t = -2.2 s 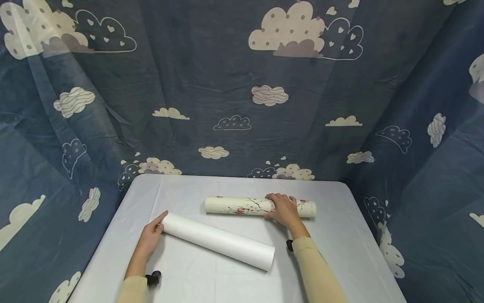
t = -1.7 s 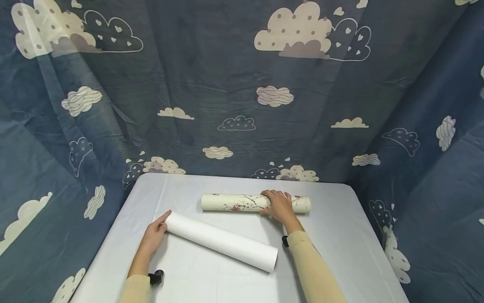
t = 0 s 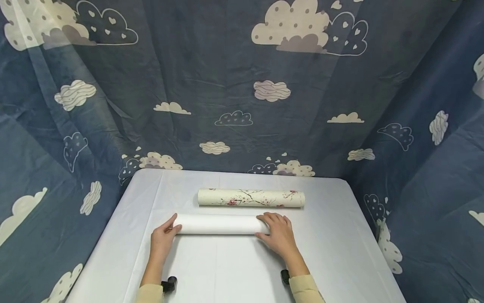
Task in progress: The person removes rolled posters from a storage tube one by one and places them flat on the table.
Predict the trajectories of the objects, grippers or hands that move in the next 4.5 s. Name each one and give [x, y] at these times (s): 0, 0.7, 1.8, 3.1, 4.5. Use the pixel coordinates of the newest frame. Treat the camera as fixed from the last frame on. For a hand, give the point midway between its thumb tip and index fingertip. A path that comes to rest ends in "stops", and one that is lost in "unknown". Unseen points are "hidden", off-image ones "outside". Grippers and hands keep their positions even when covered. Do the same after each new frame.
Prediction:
racing poster with white back: [228, 224] [230, 225] [232, 231] [238, 237] [239, 237]
left hand: [186, 218] [216, 223] [224, 234] [249, 246] [252, 243]
right hand: [264, 223] [264, 223] [263, 216] [255, 224] [255, 232]

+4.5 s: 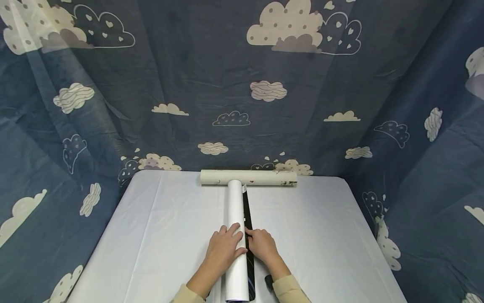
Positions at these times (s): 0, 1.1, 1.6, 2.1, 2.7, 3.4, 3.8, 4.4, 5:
racing poster with white back: [237, 237] [242, 238] [244, 238] [245, 237] [246, 237] [246, 237] [247, 236] stops
left hand: [251, 242] [257, 250] [254, 249] [254, 249] [251, 248] [250, 250] [250, 247] stops
right hand: [254, 232] [264, 232] [266, 232] [268, 232] [269, 231] [271, 231] [272, 230] [277, 229] [280, 227]

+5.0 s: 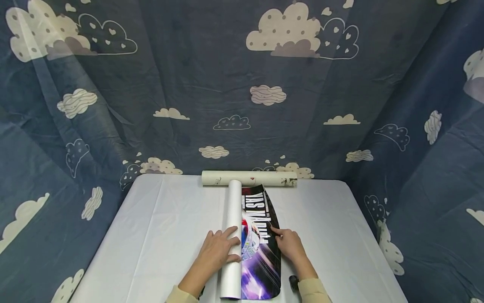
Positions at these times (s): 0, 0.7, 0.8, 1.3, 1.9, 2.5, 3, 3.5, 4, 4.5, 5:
left hand: [247, 250] [247, 250] [248, 249] [246, 246] [246, 249] [244, 246] [240, 244] [238, 245] stops

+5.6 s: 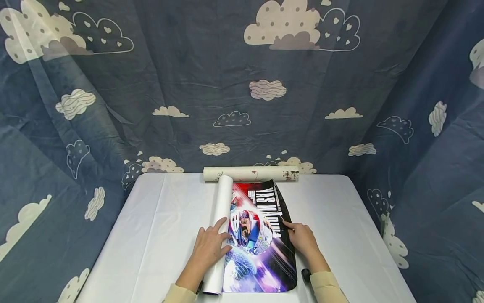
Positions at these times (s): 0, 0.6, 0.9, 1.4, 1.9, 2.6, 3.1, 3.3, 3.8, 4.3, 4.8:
left hand: [238, 240] [236, 238] [232, 237] [229, 238] [229, 238] [225, 238] [225, 238] [222, 236] [220, 236] stops

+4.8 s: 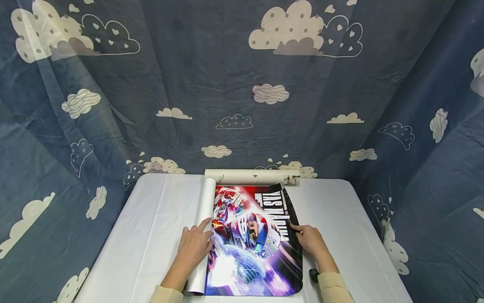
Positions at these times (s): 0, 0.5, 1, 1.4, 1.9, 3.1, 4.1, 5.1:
right hand: [300, 228] [303, 227] [305, 227] [307, 227] [309, 228] [313, 228] [316, 229] [320, 230]

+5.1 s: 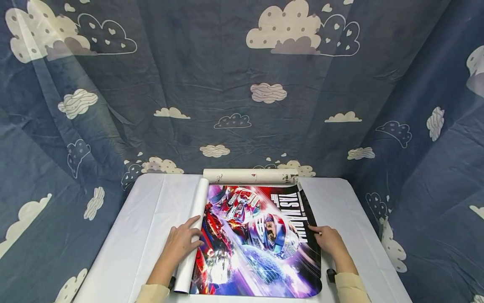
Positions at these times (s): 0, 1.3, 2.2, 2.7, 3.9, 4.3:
racing poster with white back: [248, 237] [248, 236] [246, 237] [245, 237] [245, 232] [241, 225]
left hand: [210, 239] [204, 236] [188, 225] [183, 222] [171, 219] [163, 213]
right hand: [318, 228] [323, 228] [326, 228] [326, 226] [331, 219] [336, 218]

